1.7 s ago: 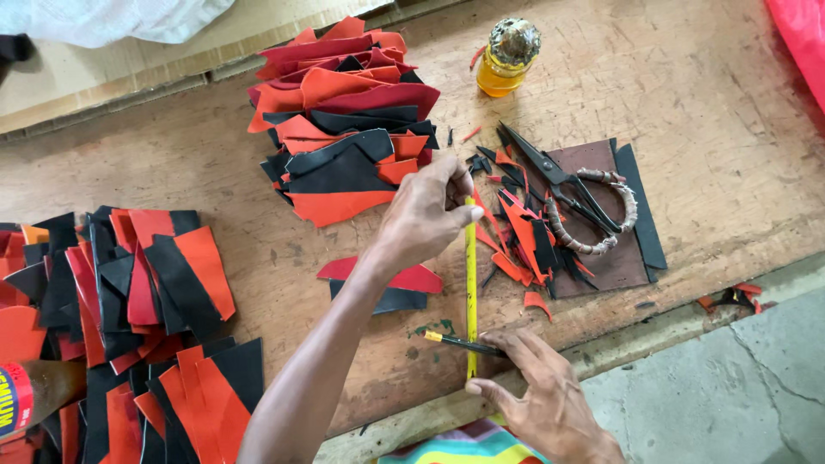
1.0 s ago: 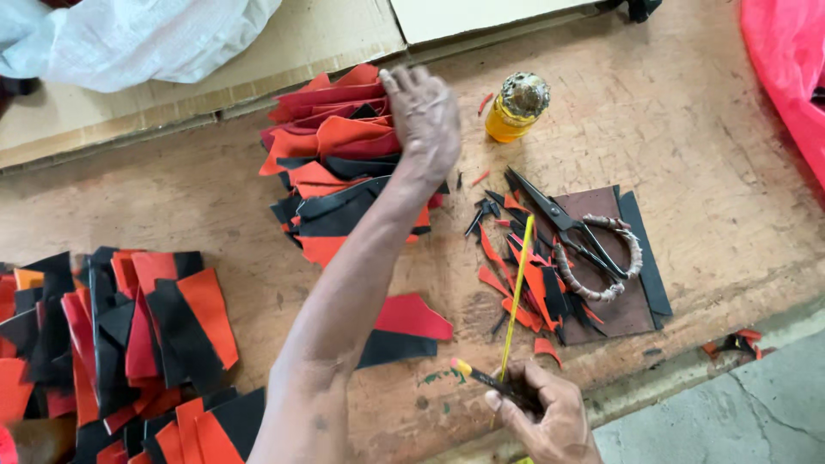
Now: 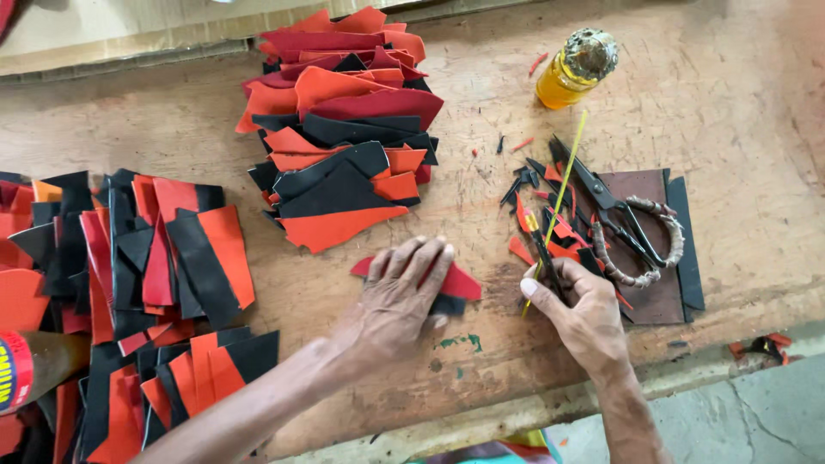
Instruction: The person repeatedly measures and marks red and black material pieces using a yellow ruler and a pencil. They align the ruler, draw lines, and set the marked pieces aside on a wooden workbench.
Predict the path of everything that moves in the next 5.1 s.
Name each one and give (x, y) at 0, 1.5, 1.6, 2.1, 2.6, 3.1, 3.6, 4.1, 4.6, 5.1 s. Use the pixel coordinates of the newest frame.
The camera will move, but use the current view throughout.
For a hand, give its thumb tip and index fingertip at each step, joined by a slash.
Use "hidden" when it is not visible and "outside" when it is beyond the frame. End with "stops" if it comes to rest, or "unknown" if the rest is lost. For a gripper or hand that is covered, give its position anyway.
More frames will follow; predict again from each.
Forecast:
yellow ruler strip: (556, 213) (626, 210) (619, 221) (606, 232) (515, 262) (521, 267) (424, 306) (422, 314) stops
black pencil with eraser: (545, 260) (606, 255) (600, 268) (588, 285) (530, 328) (534, 333) (439, 352) (434, 353) (438, 365) (435, 373)
crimson and black leather piece: (425, 282) (519, 197) stops
orange and black leather piece: (338, 210) (338, 210) (369, 212) (386, 277) (385, 320) stops
left hand: (440, 322)/(448, 249) (424, 227)/(427, 166) (372, 233)/(345, 173) (374, 262)/(346, 221) (355, 292)/(347, 262) (354, 313)/(339, 271) (375, 300)/(369, 257) (388, 307)/(396, 262) (389, 310)/(401, 265) (375, 290)/(382, 250)
right hand: (528, 282)/(530, 278) (568, 285)/(570, 273) (565, 291)/(567, 279) (555, 311)/(558, 296) (511, 350)/(531, 336) (515, 361)/(532, 346) (447, 384)/(462, 368) (444, 387)/(456, 365) (443, 419)/(453, 346) (451, 417)/(449, 351)

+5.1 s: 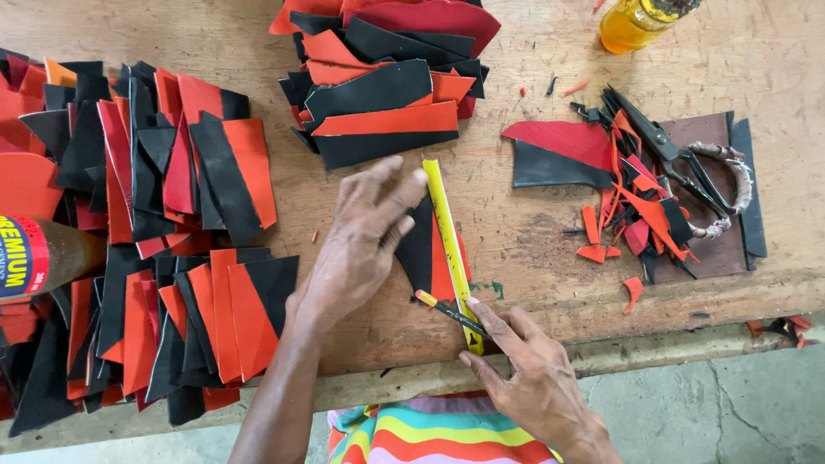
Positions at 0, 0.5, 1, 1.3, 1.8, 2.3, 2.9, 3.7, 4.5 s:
black pencil with eraser: (456, 316) (455, 316) (455, 318) (456, 315) (458, 311) (455, 313) (453, 313) (549, 288) (546, 269)
left hand: (407, 223)/(422, 179) (422, 205)/(424, 149) (412, 203)/(411, 151) (424, 210)/(433, 165) (428, 217)/(441, 173) (426, 221)/(438, 183) (436, 230)/(441, 160) (450, 239)/(440, 176) (453, 274)/(441, 180)
right hand: (467, 361)/(475, 296) (470, 358)/(475, 295) (473, 359)/(472, 296) (473, 357)/(477, 293) (471, 357)/(477, 293) (470, 357)/(474, 293) (468, 357)/(471, 293) (525, 322)/(510, 310) (492, 275)/(496, 268)

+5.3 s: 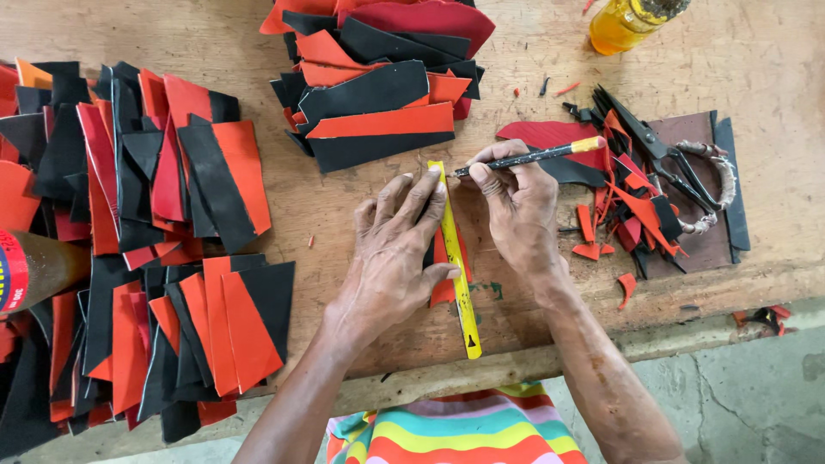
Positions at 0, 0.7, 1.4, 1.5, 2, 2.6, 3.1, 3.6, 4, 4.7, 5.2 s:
yellow ruler strip: (455, 259) (455, 258) (480, 247) (484, 241) (529, 231) (496, 243) (445, 266) (447, 265) stops
black pencil with eraser: (528, 157) (481, 285) (493, 291) (487, 291) (562, 269) (532, 293) (467, 313) (453, 340) (452, 339) (449, 338) (542, 338)
orange and black leather piece: (438, 251) (438, 251) (434, 245) (434, 250) (443, 227) (427, 231) stops
left hand: (452, 278)/(439, 184) (455, 279)/(440, 186) (435, 265)/(412, 161) (426, 249)/(403, 161) (405, 239)/(394, 175) (367, 221)/(364, 182) (439, 263)/(429, 201) (442, 260)/(431, 195) (444, 259)/(435, 196) (445, 257)/(439, 196) (450, 265)/(435, 194)
right hand: (474, 168)/(481, 165) (466, 317)/(494, 295) (474, 329)/(516, 309) (491, 322)/(515, 310) (552, 297)/(547, 286) (519, 321)/(517, 308) (466, 339)/(475, 321) (459, 371)/(473, 311) (460, 367)/(472, 311) (454, 368)/(468, 309) (515, 328)/(501, 310)

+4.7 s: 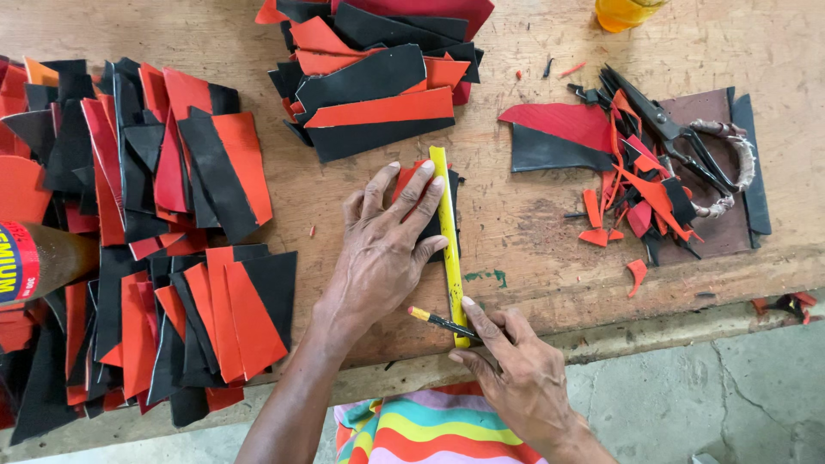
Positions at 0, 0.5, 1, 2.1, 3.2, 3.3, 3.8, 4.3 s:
yellow ruler strip: (450, 247) (449, 247) (448, 248) (448, 247) (535, 223) (535, 224) (537, 233) (458, 256)
black pencil with eraser: (450, 326) (543, 326) (547, 232) (520, 122) (568, 253) (568, 253) (564, 256) (470, 286)
left hand: (445, 245)/(438, 182) (450, 253)/(434, 181) (447, 253)/(435, 180) (448, 254)/(433, 180) (352, 174)/(348, 138) (359, 175)/(346, 137) (429, 267)/(409, 166) (405, 229)/(409, 182)
right hand: (456, 357)/(468, 298) (516, 316)/(502, 298) (481, 248)/(486, 240) (457, 148)/(467, 144) (554, 284)/(571, 267) (554, 286)/(571, 268) (553, 291)/(574, 270) (477, 318)/(493, 296)

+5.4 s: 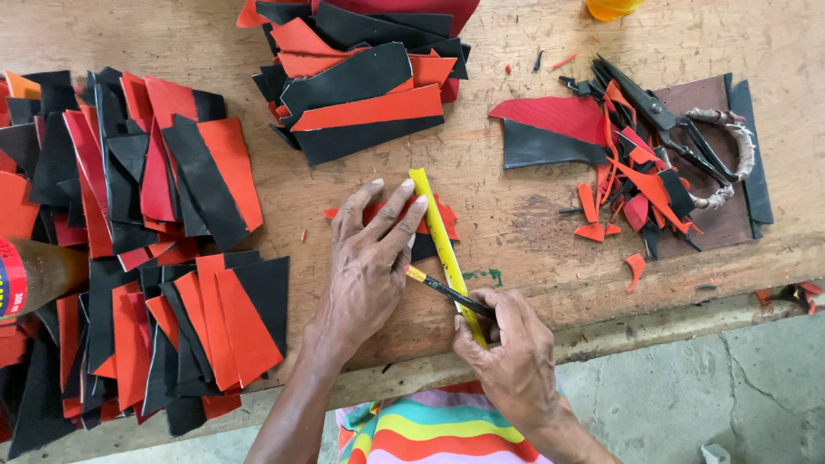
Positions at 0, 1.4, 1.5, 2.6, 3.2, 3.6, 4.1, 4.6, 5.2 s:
yellow ruler strip: (449, 258) (445, 265) (444, 265) (527, 251) (526, 250) (523, 245) (511, 240) (492, 251) (510, 223)
black pencil with eraser: (451, 294) (537, 227) (528, 227) (533, 239) (538, 307) (527, 309) (519, 314) (543, 304) (547, 290)
orange and black leather piece: (415, 228) (415, 228) (415, 228) (394, 248) (417, 238) (427, 249) (427, 249) (426, 242) (407, 233)
left hand: (407, 247)/(422, 198) (436, 257)/(419, 202) (436, 257)/(418, 202) (408, 264)/(368, 187) (394, 224)/(373, 202) (436, 174)/(438, 152) (501, 160)/(504, 117) (395, 264)/(428, 168) (386, 281)/(350, 181)
right hand: (459, 324)/(479, 296) (467, 240)/(471, 232) (463, 240)/(467, 233) (522, 293)/(555, 266) (537, 344)/(555, 298) (538, 351)/(551, 300) (539, 342)/(546, 299) (544, 337)/(562, 310) (552, 303)/(565, 296)

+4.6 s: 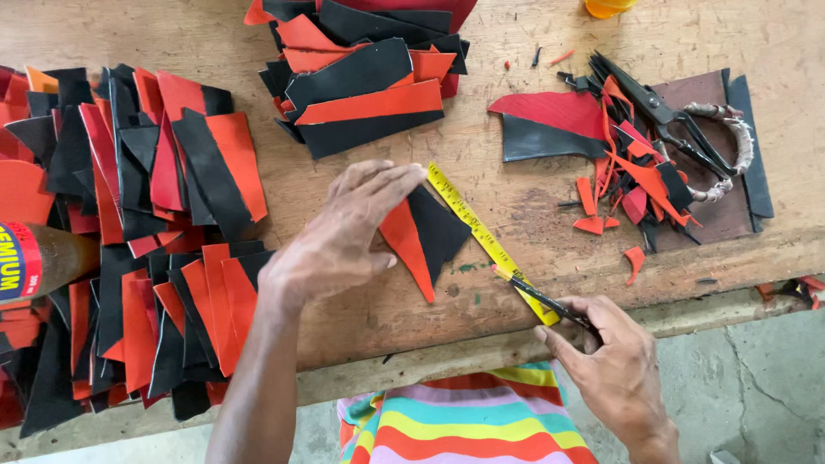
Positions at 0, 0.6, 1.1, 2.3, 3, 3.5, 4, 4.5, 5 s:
yellow ruler strip: (491, 245) (511, 219) (527, 215) (564, 203) (550, 213) (547, 212) (545, 213) (462, 261) (451, 272)
black pencil with eraser: (544, 299) (548, 285) (561, 266) (584, 268) (572, 276) (569, 273) (566, 272) (499, 317) (482, 325)
orange and black leather piece: (423, 235) (401, 223) stops
left hand: (395, 257)/(425, 163) (385, 275)/(350, 176) (403, 264)/(367, 158) (331, 203)/(314, 146) (332, 201)/(337, 162) (378, 247)/(332, 156) (347, 234)/(317, 151) (346, 211)/(333, 165) (369, 224)/(362, 179)
right hand: (544, 332)/(563, 305) (552, 298)/(566, 291) (557, 307)/(555, 293) (571, 309)/(566, 292) (562, 317)/(558, 298) (559, 313)/(555, 295) (559, 312)/(553, 293) (501, 355)/(497, 339) (482, 361)/(479, 346)

